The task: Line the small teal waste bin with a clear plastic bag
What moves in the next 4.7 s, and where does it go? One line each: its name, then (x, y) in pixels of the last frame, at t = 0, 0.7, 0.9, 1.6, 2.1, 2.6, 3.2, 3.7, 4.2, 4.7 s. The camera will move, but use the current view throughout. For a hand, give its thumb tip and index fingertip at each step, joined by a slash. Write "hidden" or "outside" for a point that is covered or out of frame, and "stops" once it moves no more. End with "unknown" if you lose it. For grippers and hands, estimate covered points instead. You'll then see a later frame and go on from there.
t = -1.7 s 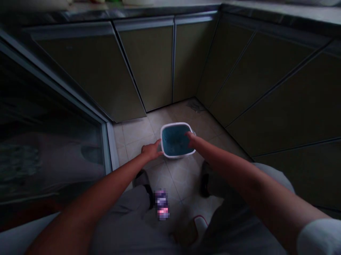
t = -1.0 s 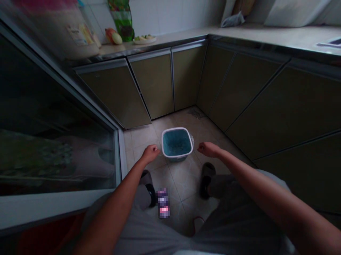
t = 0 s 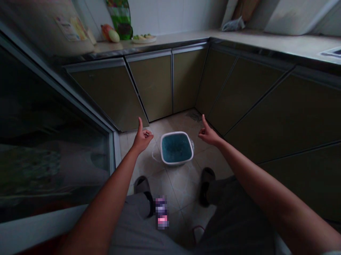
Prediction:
white hinged bin rim: (176, 148) (176, 148) (176, 148) (174, 139) (172, 123) stops
clear plastic bag: (176, 149) (176, 149) (176, 149) (176, 149) (176, 149) (176, 149) (176, 149) (175, 148) (174, 149) (179, 156)
left hand: (154, 136)/(138, 119) (167, 175)/(169, 169) (167, 176)/(168, 170) (165, 175)/(167, 164) (161, 177)/(165, 163) (161, 174)/(165, 162) (153, 151)/(152, 150) (154, 153)/(152, 153) (148, 146)/(148, 145) (135, 154)/(136, 147)
right hand: (198, 136)/(202, 117) (187, 165)/(183, 160) (187, 166)/(183, 161) (182, 144)/(182, 142) (183, 123)/(181, 117) (182, 122)/(182, 113) (193, 135)/(193, 136) (192, 138)/(192, 139) (198, 134)/(199, 132) (219, 130)/(219, 127)

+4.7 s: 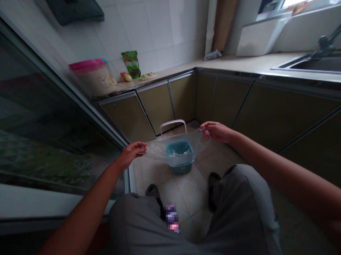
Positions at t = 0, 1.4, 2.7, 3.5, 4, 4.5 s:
white hinged bin rim: (174, 130) (174, 130) (174, 130) (177, 143) (179, 152) (179, 152)
clear plastic bag: (175, 149) (179, 182) (178, 175) (177, 173) (180, 175) (182, 178)
left hand: (146, 149)/(146, 146) (159, 168)/(160, 170) (165, 152)/(164, 150) (162, 157)/(162, 156) (164, 169)/(163, 165) (159, 169)/(161, 165)
right hand: (202, 129)/(202, 127) (199, 163)/(200, 160) (192, 137)/(193, 136) (191, 144)/(189, 141) (198, 161)/(200, 150) (205, 164)/(203, 162)

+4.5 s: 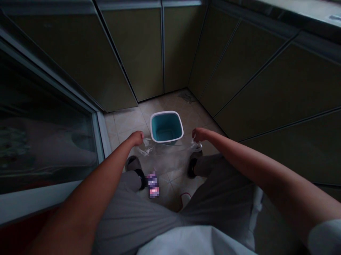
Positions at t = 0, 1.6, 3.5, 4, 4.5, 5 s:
white hinged bin rim: (167, 127) (167, 127) (160, 102) (163, 91) (163, 95) (163, 95)
left hand: (141, 145)/(143, 141) (121, 81)/(136, 104) (139, 147)/(144, 148) (140, 146)/(144, 147) (139, 146)/(145, 147) (149, 151)/(150, 155)
right hand: (195, 142)/(193, 140) (202, 87)/(196, 104) (171, 96)/(171, 100) (174, 98)/(173, 90) (183, 118)/(189, 122) (190, 134)/(190, 138)

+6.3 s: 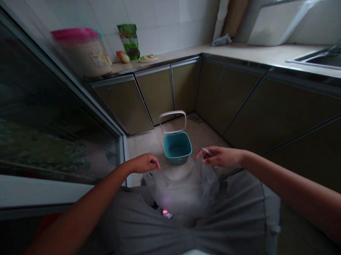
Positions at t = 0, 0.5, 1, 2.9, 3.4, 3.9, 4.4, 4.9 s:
clear plastic bag: (181, 189) (181, 141) (174, 131) (175, 136) (174, 138) (176, 142) stops
left hand: (156, 167)/(159, 170) (143, 145)/(145, 130) (145, 143)/(139, 124) (158, 146)/(159, 130) (162, 143)/(163, 136) (161, 141)/(160, 138) (162, 138)/(160, 134) (162, 135)/(162, 137)
right hand: (202, 163)/(195, 159) (201, 118)/(198, 105) (201, 130)/(197, 116) unknown

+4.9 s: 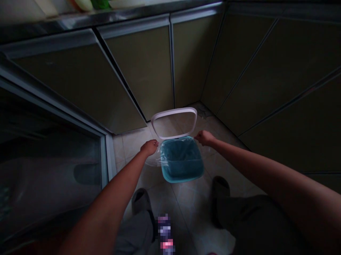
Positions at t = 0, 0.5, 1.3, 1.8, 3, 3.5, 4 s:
left hand: (158, 142)/(158, 145) (158, 151)/(159, 152) (158, 172)/(159, 171) (157, 183)/(156, 184) (158, 148)/(159, 150) (157, 142)/(160, 144) (150, 131)/(155, 133)
right hand: (194, 137)/(198, 141) (198, 144)/(199, 147) (207, 164)/(205, 163) (208, 174)/(206, 175) (195, 145)/(194, 141) (192, 138)/(192, 139) (195, 126)/(192, 123)

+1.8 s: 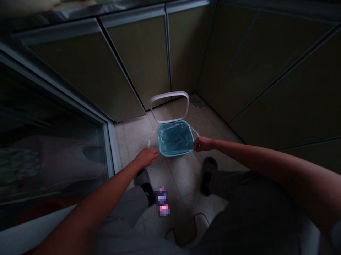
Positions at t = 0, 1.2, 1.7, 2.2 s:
left hand: (155, 158)/(154, 159) (156, 131)/(157, 133) (155, 127)/(157, 129) (148, 114)/(153, 117)
right hand: (198, 150)/(196, 151) (188, 128)/(187, 125) (186, 123)/(186, 124) (188, 110)/(186, 108)

